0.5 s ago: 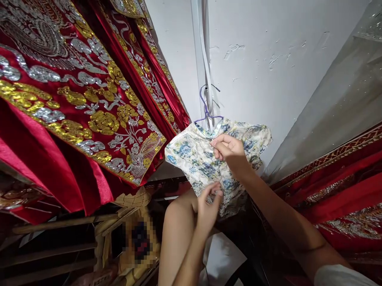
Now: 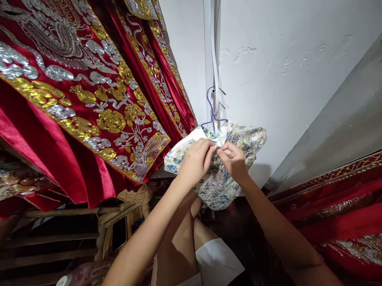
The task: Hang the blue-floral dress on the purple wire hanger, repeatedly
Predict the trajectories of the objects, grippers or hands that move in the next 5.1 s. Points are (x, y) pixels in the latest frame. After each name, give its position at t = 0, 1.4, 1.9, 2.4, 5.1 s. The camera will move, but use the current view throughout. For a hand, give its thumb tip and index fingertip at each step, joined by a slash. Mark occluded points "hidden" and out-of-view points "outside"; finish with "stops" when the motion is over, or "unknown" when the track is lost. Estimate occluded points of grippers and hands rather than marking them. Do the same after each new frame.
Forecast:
blue-floral dress: (216, 168) (219, 195) (234, 205) (230, 227) (220, 177)
left hand: (215, 149)/(215, 151) (192, 194)/(194, 198) (238, 224)/(249, 230) (214, 236)/(206, 245) (178, 137)/(179, 136)
right hand: (216, 150)/(223, 156) (230, 207)/(233, 222) (244, 187)/(229, 206) (236, 207)/(235, 212) (275, 141)/(262, 139)

